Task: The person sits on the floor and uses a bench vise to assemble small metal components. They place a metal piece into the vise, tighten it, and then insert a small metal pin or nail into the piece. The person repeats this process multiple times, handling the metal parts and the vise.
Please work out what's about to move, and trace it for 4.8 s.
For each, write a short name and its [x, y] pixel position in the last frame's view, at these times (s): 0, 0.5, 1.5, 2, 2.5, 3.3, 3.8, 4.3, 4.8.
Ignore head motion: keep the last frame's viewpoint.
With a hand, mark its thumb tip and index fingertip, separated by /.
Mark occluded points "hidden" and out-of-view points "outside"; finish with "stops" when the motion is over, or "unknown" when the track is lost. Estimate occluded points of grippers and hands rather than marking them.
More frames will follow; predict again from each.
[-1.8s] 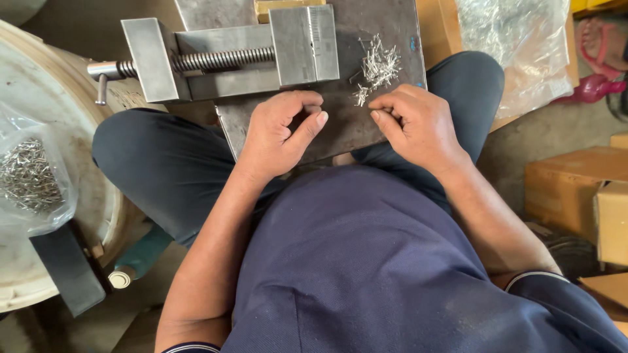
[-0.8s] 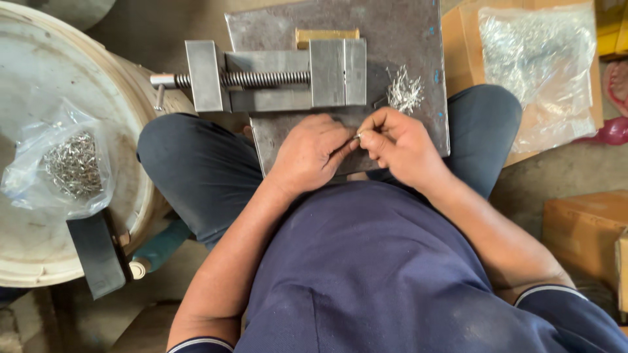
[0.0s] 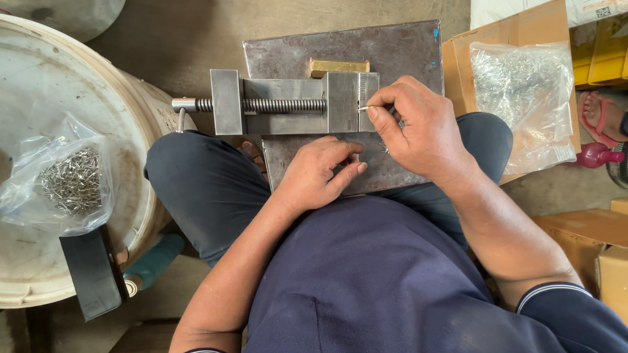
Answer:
small metal pin: hidden hidden [384, 146] [359, 154] [360, 166] [361, 118] hidden hidden hidden
small metal pin: hidden hidden hidden hidden hidden [354, 158] [354, 158] [358, 155] [358, 120]
left hand: [363, 170]/[360, 152] [361, 167]/[357, 151] [361, 164]/[358, 148] [359, 163]/[349, 163] [357, 174]/[350, 172] [353, 166]/[349, 169] [353, 166]/[349, 169] [355, 173]/[350, 169] [355, 166]/[350, 160]
right hand: [370, 110]/[375, 106] [405, 117]/[406, 111] [388, 146]/[389, 143] [372, 148]/[370, 152] [368, 167]/[373, 164] [366, 118]/[372, 115] [372, 129]/[370, 120] [364, 152]/[369, 147] [364, 119]/[366, 115]

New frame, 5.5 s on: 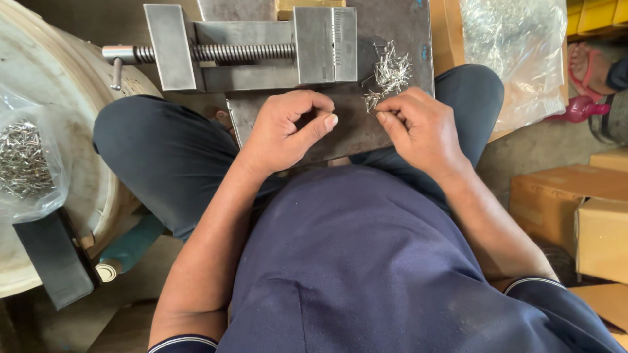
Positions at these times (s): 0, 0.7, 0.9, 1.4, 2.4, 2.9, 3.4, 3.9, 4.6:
small metal pin: hidden [354, 115] [346, 115] [348, 97] [343, 65] hidden hidden hidden hidden
small metal pin: hidden hidden hidden hidden hidden hidden [377, 96] [366, 102] [342, 111]
left hand: [332, 121]/[327, 113] [341, 132]/[343, 107] [343, 126]/[332, 124] [341, 131]/[338, 114] [341, 129]/[338, 114] [336, 126]/[334, 108] [338, 123]/[335, 106] [341, 124]/[339, 106] [346, 128]/[334, 122]
right hand: [381, 114]/[382, 108] [363, 115]/[364, 118] [357, 109]/[358, 111] [359, 93]/[366, 91] [350, 66]/[352, 60] [397, 93]/[400, 85] [378, 103]/[383, 95] [371, 102]/[375, 100] [350, 108]/[352, 105]

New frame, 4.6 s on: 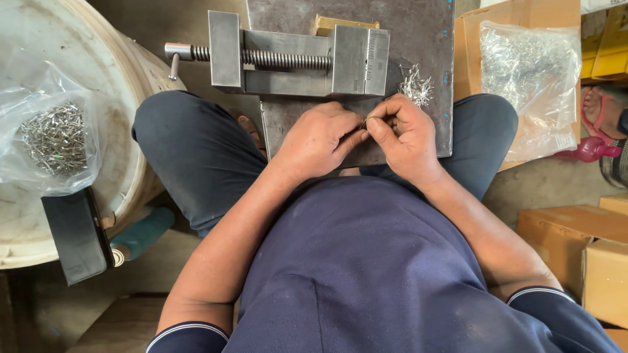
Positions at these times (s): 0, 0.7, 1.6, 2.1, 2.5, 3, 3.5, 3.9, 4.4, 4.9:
small metal pin: [364, 123] [364, 130] [369, 72] hidden hidden hidden hidden hidden hidden hidden
small metal pin: hidden hidden [363, 127] [365, 132] [363, 130] [372, 90] hidden hidden hidden hidden
small metal pin: hidden hidden hidden hidden hidden hidden hidden hidden [387, 115] [370, 117]
left hand: [367, 139]/[356, 132] [363, 139]/[353, 139] [362, 135]/[358, 136] [361, 138]/[355, 136] [363, 138]/[357, 137] [365, 140]/[363, 128] [364, 138]/[360, 125] [363, 134]/[360, 122] [367, 135]/[363, 124] [369, 137]/[370, 103]
right hand: [371, 121]/[374, 119] [372, 130]/[375, 127] [378, 76]/[378, 68] [366, 137]/[371, 126] [371, 133]/[372, 127] [380, 90]/[383, 86] [391, 88]/[394, 80] [404, 125]/[404, 119] [392, 119]/[395, 118] [384, 120]/[383, 120]

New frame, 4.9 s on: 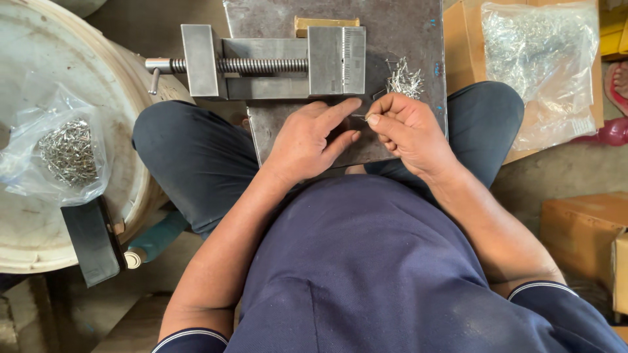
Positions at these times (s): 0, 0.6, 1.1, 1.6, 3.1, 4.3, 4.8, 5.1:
small metal pin: [359, 116] [354, 127] [350, 83] hidden hidden hidden hidden hidden
small metal pin: hidden hidden hidden hidden [351, 118] [350, 87] hidden hidden
left hand: [356, 136]/[355, 102] [352, 136]/[349, 125] [351, 137]/[349, 120] [343, 122]/[340, 116] [343, 124]/[341, 115] [350, 137]/[344, 123] [348, 134]/[344, 122] [346, 132]/[342, 120]
right hand: [374, 118]/[372, 118] [361, 127]/[365, 122] [356, 83]/[361, 79] [378, 107]/[380, 101] [358, 123]/[360, 118] [361, 85]/[364, 81] [357, 85]/[355, 74] [398, 98]/[400, 91]

